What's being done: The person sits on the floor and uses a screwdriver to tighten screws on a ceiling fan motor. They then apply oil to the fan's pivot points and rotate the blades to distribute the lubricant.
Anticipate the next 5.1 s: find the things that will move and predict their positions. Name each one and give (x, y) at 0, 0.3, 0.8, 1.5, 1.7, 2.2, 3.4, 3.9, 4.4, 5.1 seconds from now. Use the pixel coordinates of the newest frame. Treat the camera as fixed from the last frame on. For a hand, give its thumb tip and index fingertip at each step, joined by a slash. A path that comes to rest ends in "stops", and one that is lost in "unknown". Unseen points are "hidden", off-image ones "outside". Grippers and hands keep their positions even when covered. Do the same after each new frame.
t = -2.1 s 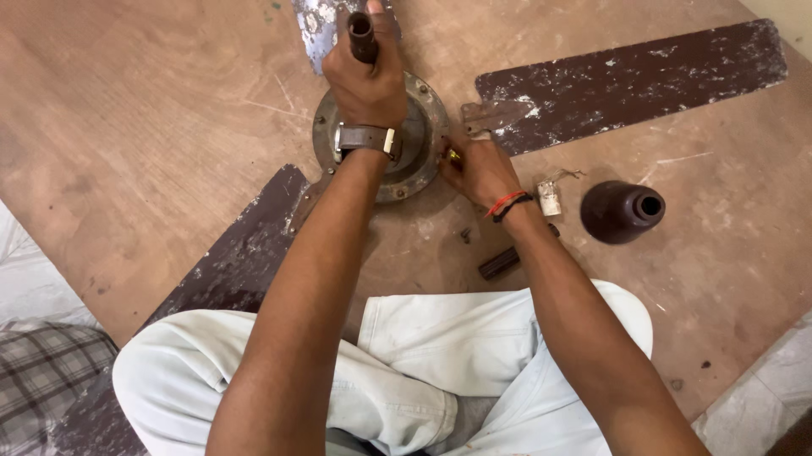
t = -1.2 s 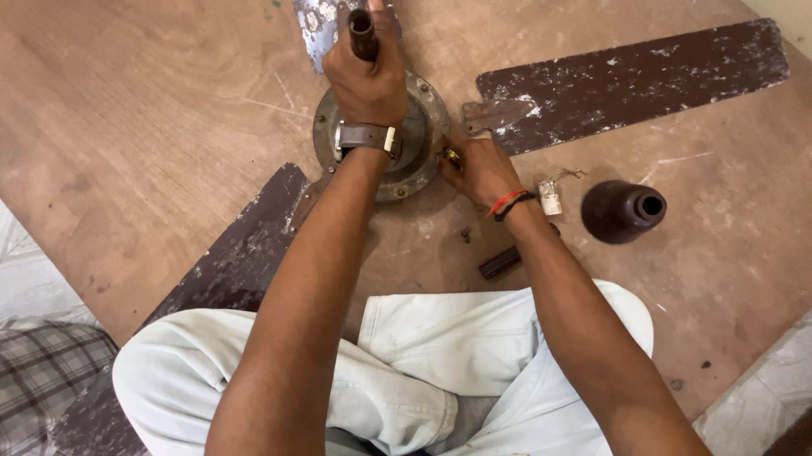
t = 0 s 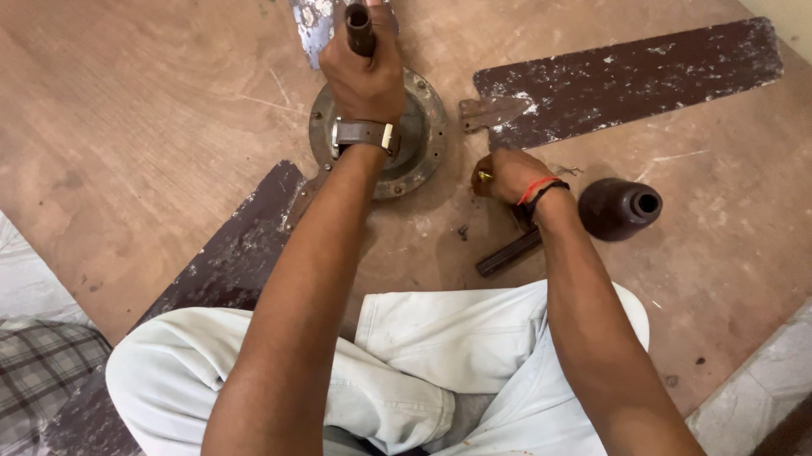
yellow screwdriver: (485, 176) (528, 169) (505, 127) hidden hidden hidden hidden (533, 186) (513, 206) (489, 230)
chipped brown fan blade: (627, 82) (627, 82) (627, 82) (611, 86) (610, 105) (596, 173) (598, 178) (597, 169) stops
right hand: (479, 189)/(479, 179) (514, 106)/(505, 119) (496, 133)/(503, 111) (494, 125)/(470, 95) (503, 157)/(469, 110) (466, 160)/(455, 125) (449, 160)/(449, 128) (520, 190)/(511, 181) (487, 238)/(489, 200) (494, 240)/(495, 209)

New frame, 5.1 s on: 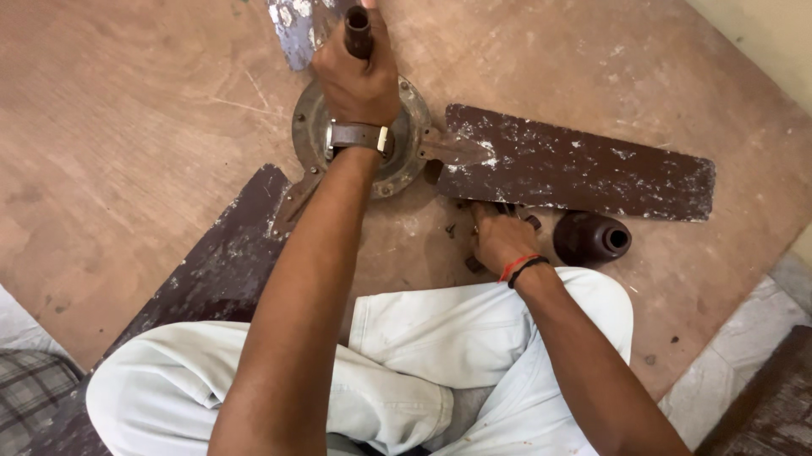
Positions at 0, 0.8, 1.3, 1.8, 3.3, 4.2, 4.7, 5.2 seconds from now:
yellow screwdriver: (476, 229) (516, 235) (443, 222) (488, 192) hidden hidden hidden (439, 223)
chipped brown fan blade: (574, 166) (574, 166) (574, 166) (573, 170) (573, 182) (571, 181) stops
small metal screw: hidden hidden hidden (449, 233) (449, 233) (449, 233) (440, 208) (431, 183)
right hand: (482, 239)/(480, 210) (465, 216)/(461, 210) (438, 223)/(441, 218) (463, 221)/(477, 148) (460, 213)/(434, 143) (449, 214)/(435, 146) (448, 231)/(448, 230) (436, 229)/(432, 224)

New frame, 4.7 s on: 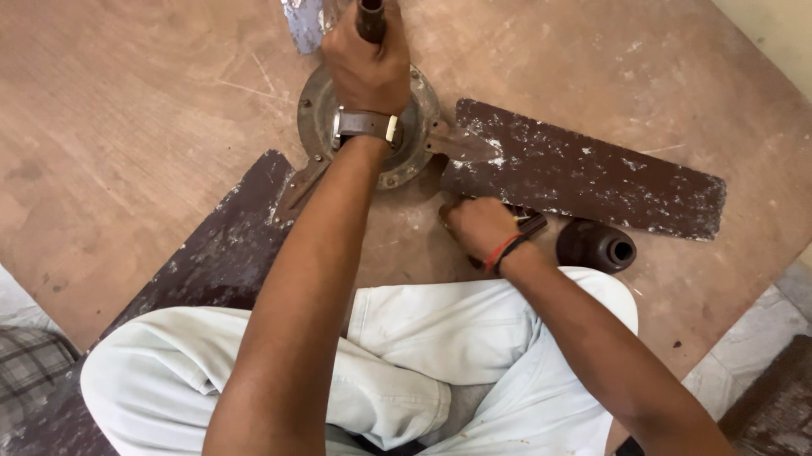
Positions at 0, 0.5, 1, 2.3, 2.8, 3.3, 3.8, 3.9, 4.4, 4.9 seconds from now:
yellow screwdriver: hidden (447, 215) (463, 143) (449, 151) (448, 156) (451, 155) (449, 154) (450, 156) (449, 157) (455, 149)
small metal screw: (450, 200) (442, 174) (434, 146) stops
right hand: (456, 224)/(456, 223) (445, 222)/(440, 216) (443, 146)/(442, 142) (433, 146)/(437, 138) (438, 148)/(433, 138) (434, 149)/(437, 136) (435, 151)/(436, 140) (432, 153)/(439, 141) (435, 152)/(435, 142) (434, 147)/(441, 135)

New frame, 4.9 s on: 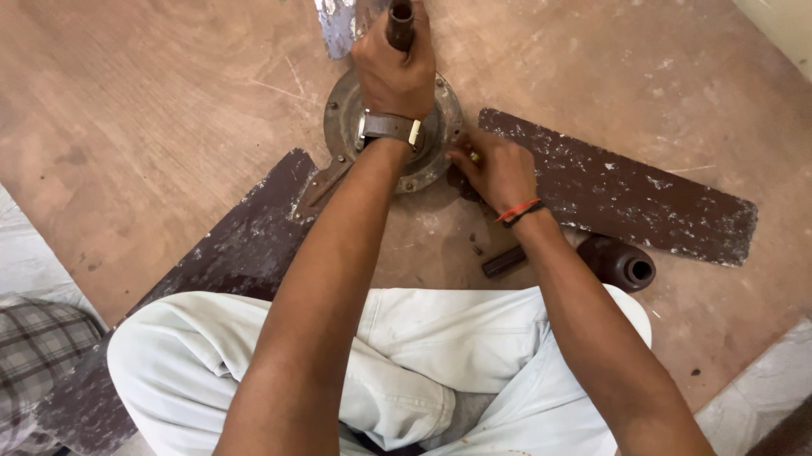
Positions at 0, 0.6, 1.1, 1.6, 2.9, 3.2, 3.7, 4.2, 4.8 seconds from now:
yellow screwdriver: (473, 156) (485, 140) (478, 136) (478, 136) (463, 135) stops
right hand: (452, 153)/(461, 142) (504, 112)/(498, 105) (484, 122)/(485, 113) (484, 120)/(486, 111) (474, 129)/(482, 116) (481, 128)/(481, 120) (483, 134)/(477, 119) (480, 136)/(478, 123) (477, 134)/(480, 128)

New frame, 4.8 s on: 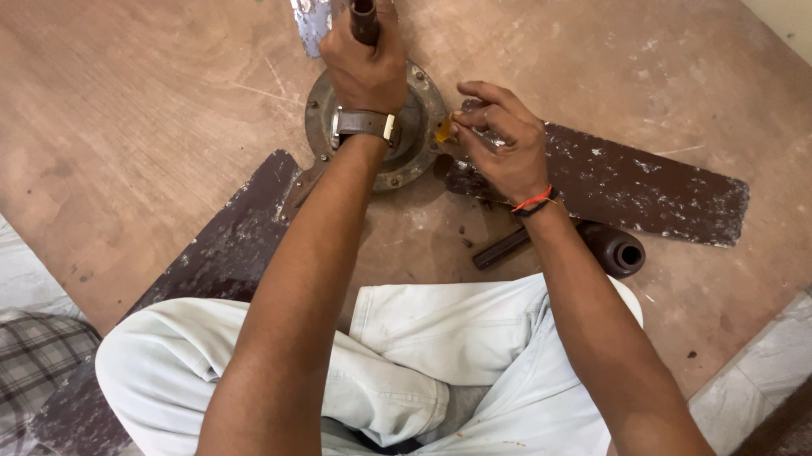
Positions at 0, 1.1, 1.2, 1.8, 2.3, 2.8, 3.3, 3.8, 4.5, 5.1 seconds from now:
right hand: (459, 127)/(461, 121) (459, 131)/(459, 114) (460, 129)/(459, 114) (463, 129)/(462, 115) (455, 127)/(459, 113) (453, 127)/(456, 110) (461, 116)/(467, 108) (465, 114)/(477, 106) (456, 119)/(469, 116) (454, 127)/(459, 117)

